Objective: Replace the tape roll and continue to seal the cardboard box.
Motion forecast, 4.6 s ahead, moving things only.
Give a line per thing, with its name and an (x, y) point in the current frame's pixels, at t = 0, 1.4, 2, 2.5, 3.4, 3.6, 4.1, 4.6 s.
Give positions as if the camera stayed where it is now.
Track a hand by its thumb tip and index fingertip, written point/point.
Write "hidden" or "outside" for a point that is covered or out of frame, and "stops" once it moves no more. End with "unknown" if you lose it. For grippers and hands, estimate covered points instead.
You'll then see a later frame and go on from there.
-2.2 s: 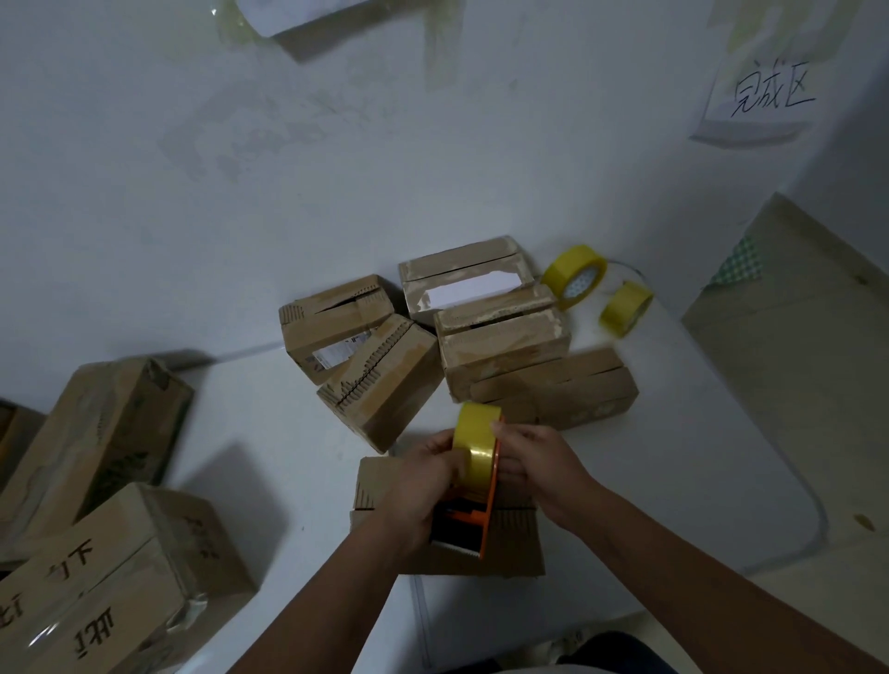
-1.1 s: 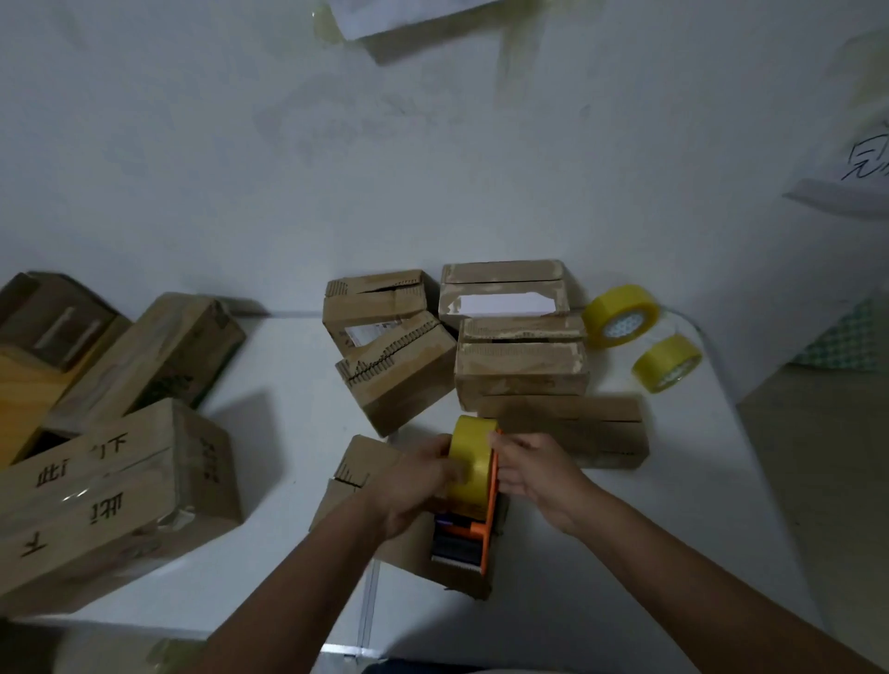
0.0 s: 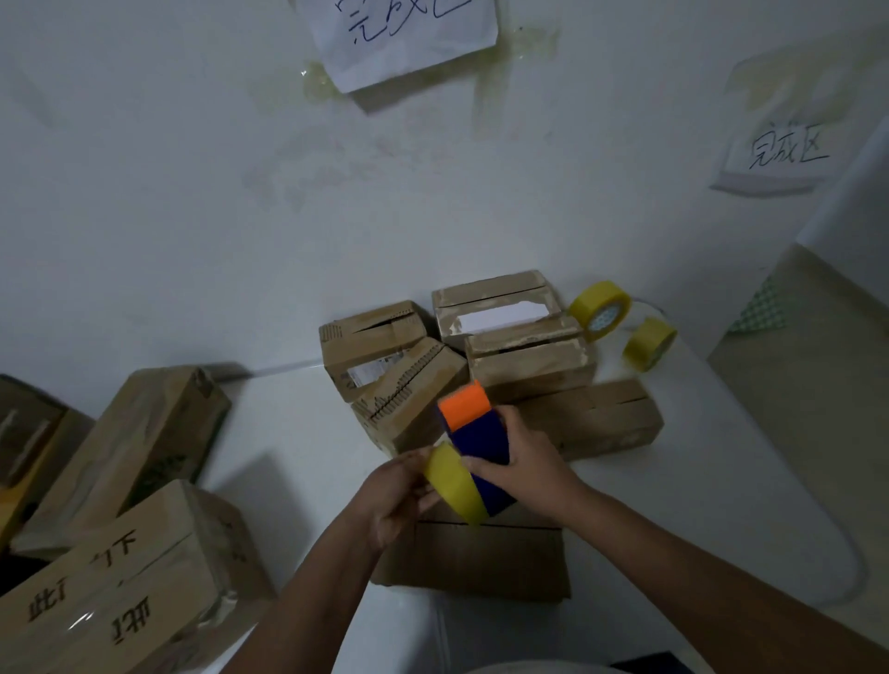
orange and blue tape dispenser: (479, 445) (822, 406) (776, 360) (798, 329) (778, 342) (771, 361) (775, 389) (732, 442)
yellow tape roll: (454, 482) (684, 430) (693, 433) stops
yellow tape roll: (649, 343) (649, 343) (650, 339) (675, 346) (740, 333) (754, 346) (740, 405) (692, 415)
left hand: (431, 452)/(450, 450) (706, 456)/(717, 460) (643, 353)/(643, 345) (676, 351)/(653, 350) (751, 358)/(762, 341) (742, 354)/(754, 339) (679, 378)/(684, 374) (664, 369)/(671, 412)
right hand: (461, 458)/(481, 414) (816, 396)/(841, 408) (776, 349)/(780, 356) (793, 329)/(805, 322) (770, 349)/(783, 338) (766, 363)/(773, 360) (785, 381)/(751, 390) (770, 468)/(743, 434)

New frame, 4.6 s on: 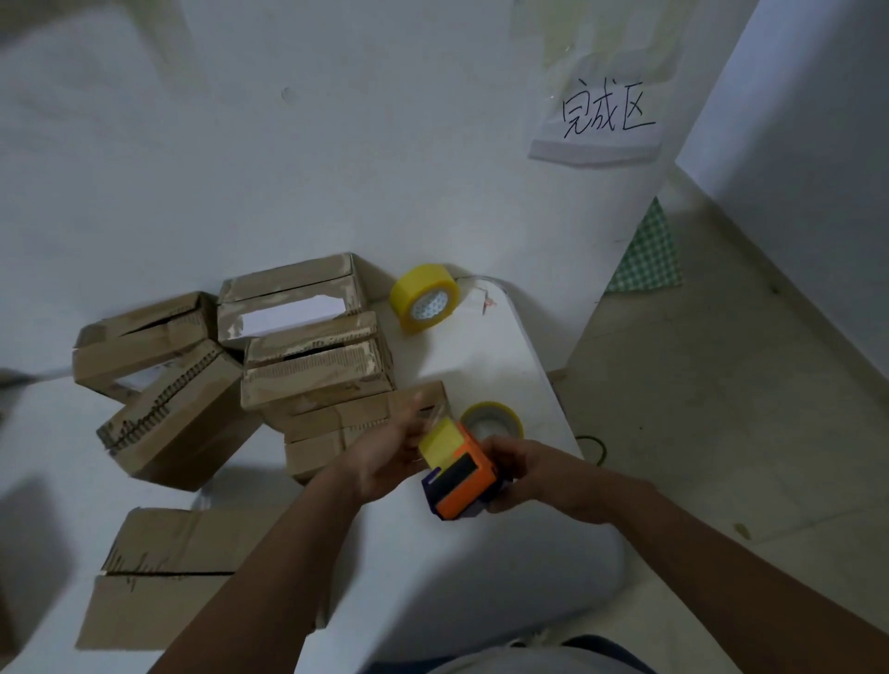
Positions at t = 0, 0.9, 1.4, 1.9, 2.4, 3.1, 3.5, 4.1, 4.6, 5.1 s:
orange and blue tape dispenser: (463, 479) (383, 495) (341, 498) (321, 488) (291, 495) (264, 508) (259, 527) (154, 573) (157, 572) (162, 570)
yellow tape roll: (443, 442) (345, 468) (300, 473) (291, 462) (252, 467) hidden hidden hidden hidden hidden
plain brown cardboard box: (195, 577) (195, 577) (195, 577) (195, 577) (195, 577) (195, 577) (195, 577) (195, 577) (195, 577) (204, 592)
left hand: (423, 389)/(446, 428) (341, 432)/(353, 438) (271, 428)/(302, 438) (220, 464)/(264, 463) (176, 480)/(224, 480) (114, 482)/(174, 475) (149, 485)/(182, 479) (66, 546)/(87, 545) (58, 571)/(82, 572) (122, 568)/(133, 574)
right hand: (495, 508)/(474, 471) (407, 528)/(380, 476) (344, 530)/(341, 462) (307, 527)/(328, 472) (280, 533)/(299, 470) (263, 531)/(268, 482) (241, 535)/(284, 524) (138, 558)/(191, 562) (145, 554)/(195, 542) (148, 553)/(200, 535)

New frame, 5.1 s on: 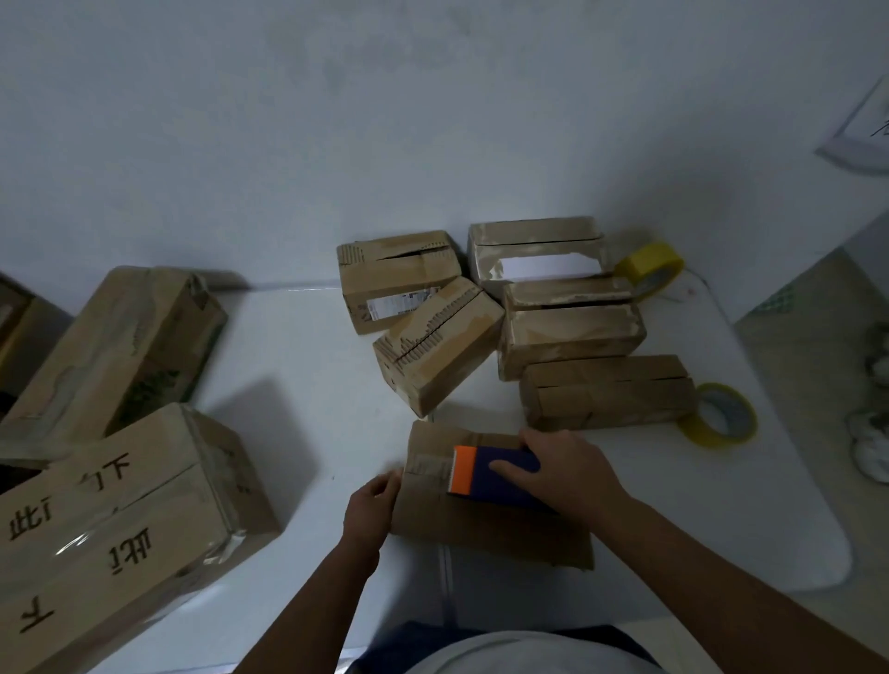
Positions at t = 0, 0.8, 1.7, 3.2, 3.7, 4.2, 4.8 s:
orange and blue tape dispenser: (495, 475) (496, 475) (598, 507) (564, 507) (595, 519) (565, 512) (608, 482)
yellow tape roll: hidden hidden (678, 550) hidden hidden hidden (659, 481)
plain brown cardboard box: (486, 506) (495, 505) (497, 494) (421, 481) (425, 483) (417, 478) (445, 477)
left hand: (397, 471)/(408, 478) (406, 456)/(418, 455) (434, 440)/(419, 421) (480, 477)/(462, 433) (482, 474)/(466, 433) (510, 489)/(473, 453) (512, 574)/(513, 488)
right hand: (491, 457)/(518, 451) (489, 454)/(518, 453) (580, 489)/(620, 497) (556, 495)/(582, 503) (588, 504)/(606, 507) (558, 493)/(552, 486) (617, 509)/(600, 459)

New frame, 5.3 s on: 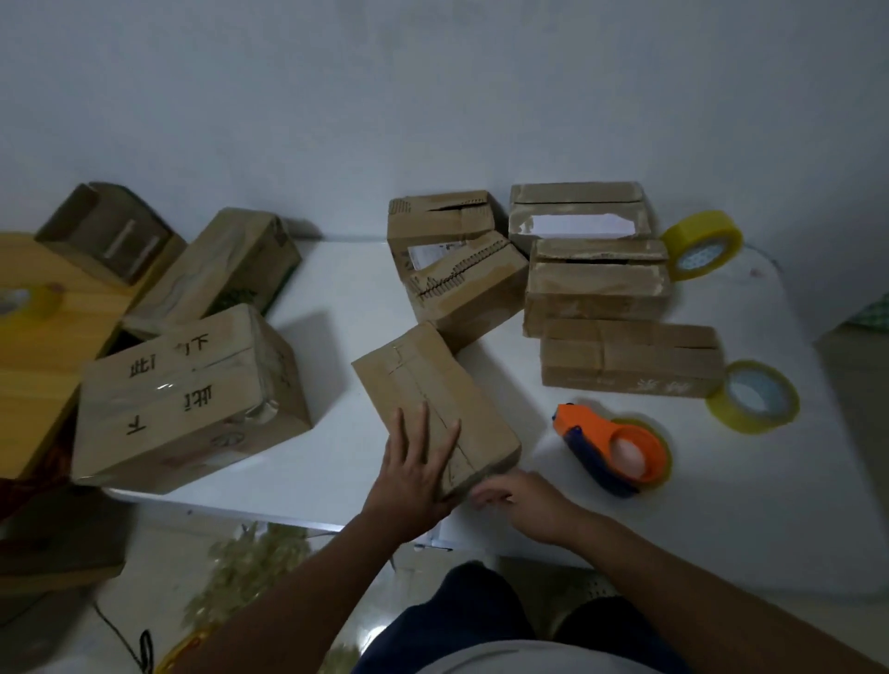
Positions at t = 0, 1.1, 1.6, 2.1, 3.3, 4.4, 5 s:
orange and blue tape dispenser: (606, 447) (596, 438) (597, 437) (583, 439) (579, 450) (558, 443) (524, 467)
yellow tape roll: (639, 452) (633, 452) (639, 444) (594, 481) (623, 483) (610, 463) hidden
plain brown cardboard box: (436, 411) (464, 398) (456, 383) (447, 385) stops
left hand: (474, 489)/(448, 427) (441, 486)/(469, 412) (435, 456)/(445, 400) (486, 404)/(492, 403) (383, 413)/(391, 417) (398, 443)/(399, 453) (384, 439)/(376, 449)
right hand: (509, 502)/(474, 496) (576, 458)/(572, 447) (586, 456)/(607, 456) (611, 427)/(609, 442) (565, 424)/(590, 436) (547, 418)/(578, 417) (518, 443)/(551, 446)

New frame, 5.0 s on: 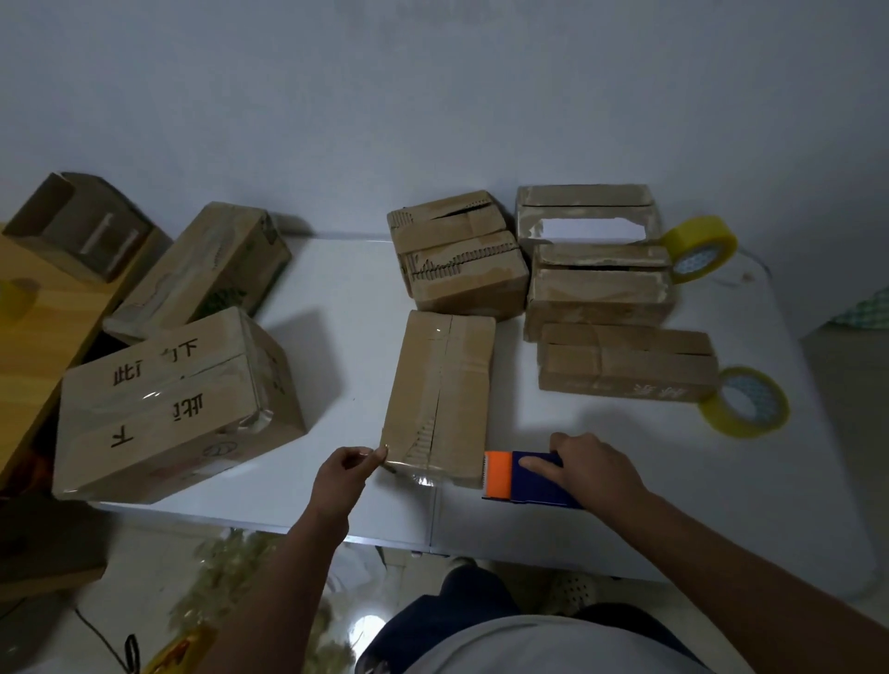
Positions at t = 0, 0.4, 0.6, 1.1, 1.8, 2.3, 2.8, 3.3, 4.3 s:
orange and blue tape dispenser: (528, 478) (528, 482) (529, 481) (532, 482) (570, 473) (551, 465) (585, 437) (595, 448) (595, 448)
plain brown cardboard box: (440, 397) (440, 397) (440, 397) (440, 393) (435, 402) (428, 405) (427, 403) (426, 406) (423, 410)
left hand: (384, 448)/(375, 457) (373, 446)/(376, 457) (352, 446)/(351, 442) (466, 448)/(472, 411) (471, 452)/(473, 417) (473, 464)/(481, 450) (471, 464)/(476, 453) (465, 452)/(478, 417) (487, 489)/(465, 428)
right hand: (521, 453)/(553, 454) (522, 457)/(555, 457) (522, 457)/(555, 458) (531, 459)/(564, 464) (576, 455)/(591, 445) (554, 441)/(570, 439) (595, 457)/(590, 425) (515, 457)/(509, 463) (519, 447)/(512, 456)

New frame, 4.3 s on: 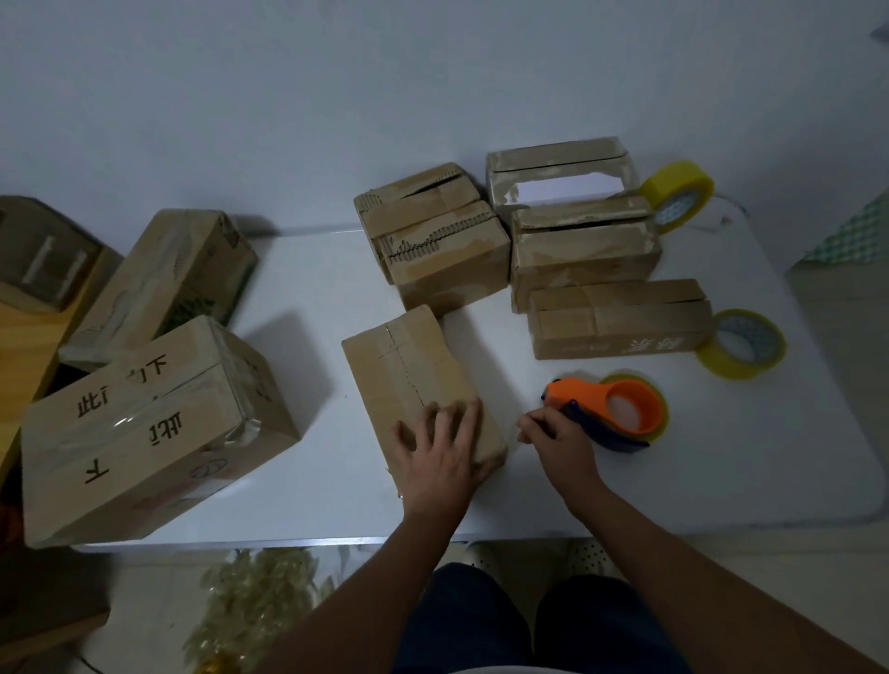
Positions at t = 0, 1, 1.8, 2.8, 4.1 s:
left hand: (498, 468)/(467, 409) (474, 485)/(472, 423) (473, 486)/(470, 423) (346, 480)/(370, 487) (385, 479)/(396, 479)
right hand: (525, 420)/(520, 430) (494, 418)/(493, 419) (517, 450)/(498, 409) (419, 493)/(409, 430) (411, 485)/(411, 428)

